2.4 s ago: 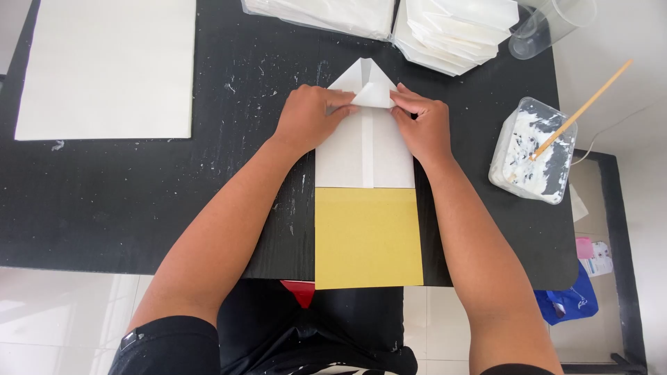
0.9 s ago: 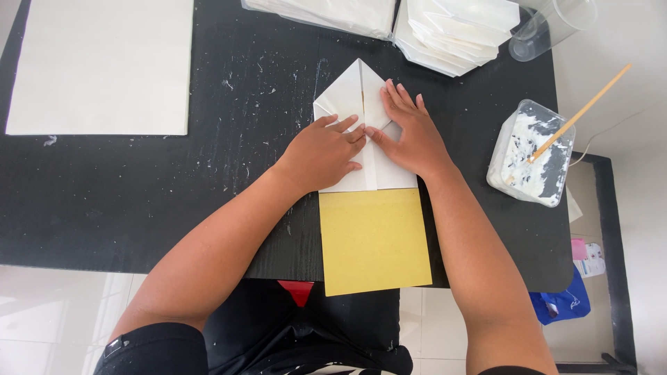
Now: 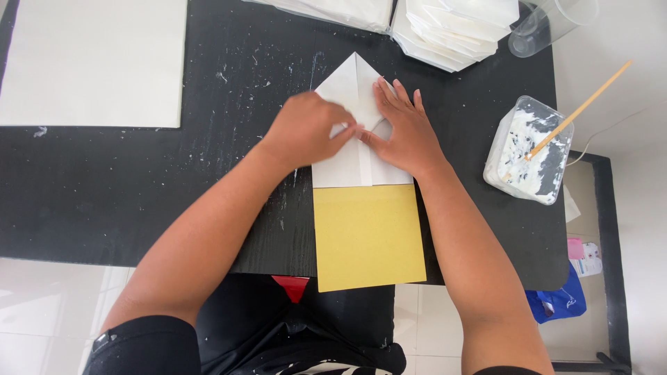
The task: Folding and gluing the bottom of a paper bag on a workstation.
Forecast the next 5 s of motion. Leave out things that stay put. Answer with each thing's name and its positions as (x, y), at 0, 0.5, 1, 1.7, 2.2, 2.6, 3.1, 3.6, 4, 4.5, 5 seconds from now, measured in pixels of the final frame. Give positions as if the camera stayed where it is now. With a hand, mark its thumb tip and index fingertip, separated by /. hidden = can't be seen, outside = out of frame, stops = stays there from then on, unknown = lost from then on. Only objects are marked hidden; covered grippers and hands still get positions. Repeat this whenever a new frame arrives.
white paper bag with yellow cardboard insert: (363, 174) (365, 177) (362, 178) (362, 176) (363, 176) (362, 176) (363, 175) (364, 173) (364, 172) (357, 194) (349, 204)
left hand: (355, 129)/(354, 127) (368, 132)/(384, 74) (367, 142)/(386, 81) (364, 143)/(384, 81) (364, 144)/(384, 82) (364, 143)/(383, 83) (366, 143)/(379, 79) (353, 132)/(358, 102) (342, 135)/(349, 127) (339, 147)/(343, 128) (334, 167)/(338, 158)
right hand: (355, 131)/(373, 87) (358, 136)/(381, 84) (376, 116)/(395, 73) (388, 100)/(415, 65) (386, 101)/(409, 60) (365, 121)/(389, 69) (379, 109)/(384, 84) (386, 122)/(376, 87) (378, 131)/(367, 109) (375, 144)/(369, 117) (353, 168)/(341, 156)

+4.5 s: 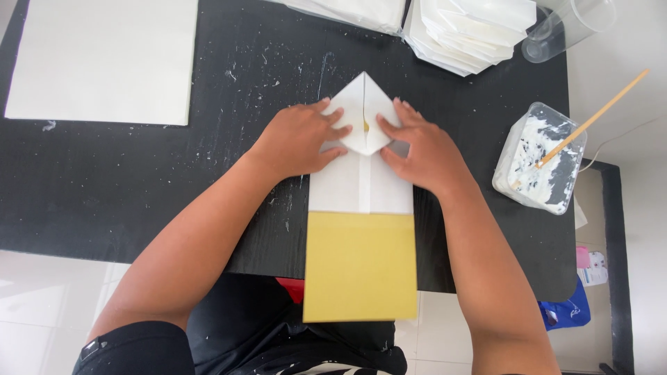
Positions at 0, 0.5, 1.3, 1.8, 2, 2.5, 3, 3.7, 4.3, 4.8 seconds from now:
white paper bag with yellow cardboard insert: (362, 199) (353, 209) (349, 216) (345, 221) (346, 221) (346, 220) (345, 220) (343, 222) (345, 210) (356, 220)
left hand: (346, 151)/(350, 132) (340, 171)/(344, 162) (355, 162)/(357, 139) (356, 161)/(361, 144) (357, 164)/(359, 155) (359, 157)/(358, 155) (354, 154)/(352, 137) (353, 146)/(347, 115) (360, 132)/(343, 84) (355, 145)/(353, 122)
right hand: (382, 149)/(376, 122) (359, 173)/(348, 160) (359, 148)/(354, 151) (360, 149)/(357, 147) (359, 153)/(357, 152) (359, 147)/(358, 143) (359, 138)/(360, 134) (367, 161)/(394, 134) (369, 133)/(392, 108) (364, 147)/(385, 101)

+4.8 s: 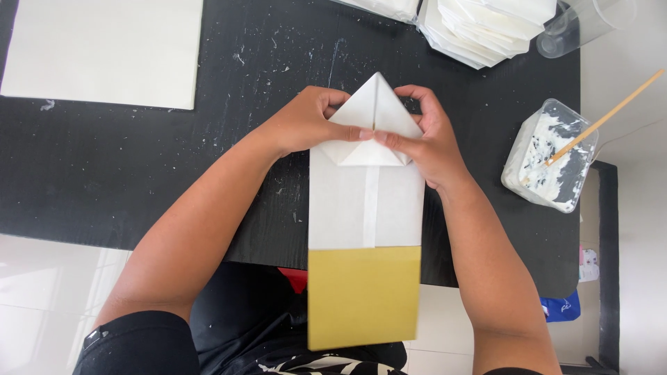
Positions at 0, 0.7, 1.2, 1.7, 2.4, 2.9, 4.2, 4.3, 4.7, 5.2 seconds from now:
white paper bag with yellow cardboard insert: (366, 213) (355, 233) (358, 234) (365, 224) (357, 231) (358, 233) (367, 227) stops
left hand: (369, 136)/(365, 113) (366, 137)/(364, 130) (366, 135)/(368, 128) (357, 117)/(365, 109) (368, 127)/(376, 111) (368, 135)/(380, 107) (367, 129)/(375, 119) (368, 132)/(378, 125) (370, 133)/(376, 133) (364, 135)/(367, 109)
right hand: (376, 138)/(398, 92) (349, 163)/(363, 116) (353, 157)/(365, 111) (374, 143)/(387, 110) (356, 155)/(369, 114) (355, 151)/(366, 110) (371, 136)/(383, 103) (371, 136)/(384, 102) (377, 137)/(387, 104) (373, 141)/(384, 102)

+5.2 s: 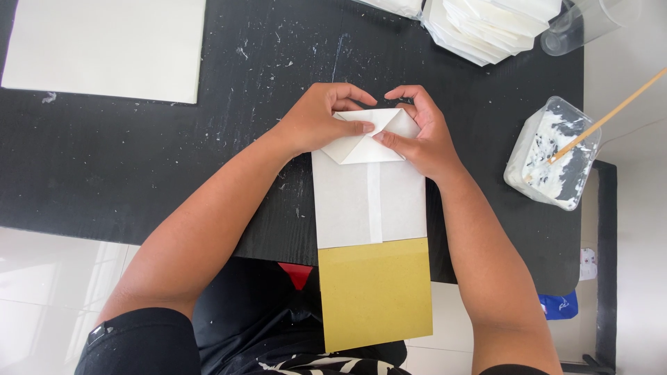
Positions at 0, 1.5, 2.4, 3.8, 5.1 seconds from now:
white paper bag with yellow cardboard insert: (371, 222) (376, 222) (375, 223) (375, 222) (371, 208)
left hand: (369, 129)/(372, 104) (374, 116)/(377, 113) (375, 148)/(375, 121) (376, 133)/(380, 104) (379, 139)/(373, 85)
right hand: (378, 136)/(389, 97) (375, 136)/(404, 79) (390, 115)/(398, 84) (400, 106)/(399, 85) (436, 88)/(434, 80)

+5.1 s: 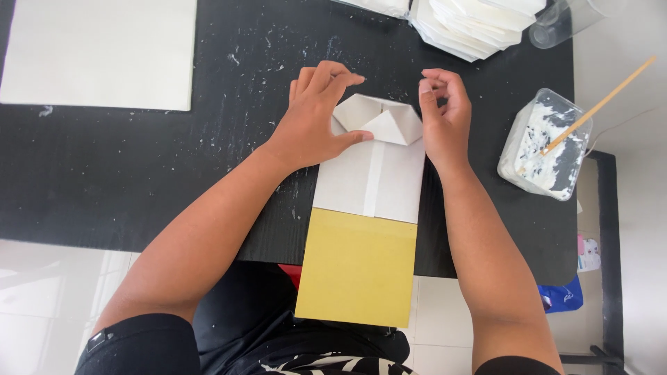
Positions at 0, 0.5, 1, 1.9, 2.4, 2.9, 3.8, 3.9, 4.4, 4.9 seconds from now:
left hand: (371, 138)/(362, 84) (371, 104)/(377, 99) (353, 84)/(359, 94) (261, 64)/(298, 11) (356, 87)/(360, 86) (355, 88)/(356, 94) (350, 88)/(347, 99) (350, 87)/(347, 99) (347, 89)/(349, 98) (360, 87)/(362, 90)
right hand: (424, 85)/(422, 77) (407, 125)/(379, 102) (405, 146)/(368, 95) (413, 137)/(380, 81) (398, 151)/(366, 94) (392, 156)/(362, 95) (390, 161)/(360, 96) (392, 160)/(360, 96) (420, 142)/(378, 81) (409, 150)/(366, 94)

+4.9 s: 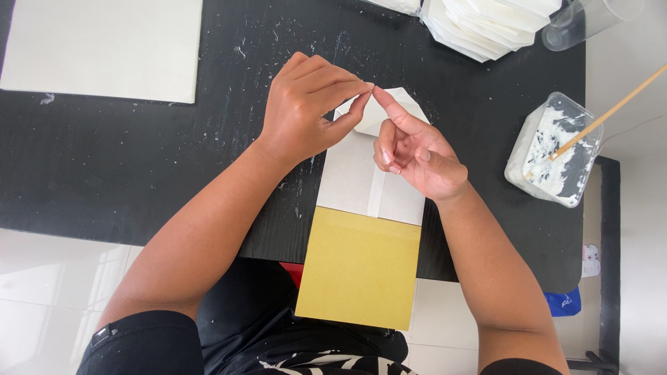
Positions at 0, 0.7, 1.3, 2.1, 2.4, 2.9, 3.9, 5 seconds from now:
left hand: (369, 86)/(370, 89) (358, 90)/(356, 97) (362, 100)/(361, 105) (56, 48)/(116, 90) (262, 41)/(284, 35) (370, 89)/(374, 93) (283, 22)/(291, 22) (318, 77)/(402, 82)
right hand: (417, 153)/(374, 93) (411, 157)/(369, 93) (410, 155)/(373, 90) (416, 149)/(377, 86) (416, 149)/(377, 87) (421, 155)/(372, 94) (409, 120)/(403, 118) (410, 107)/(408, 107)

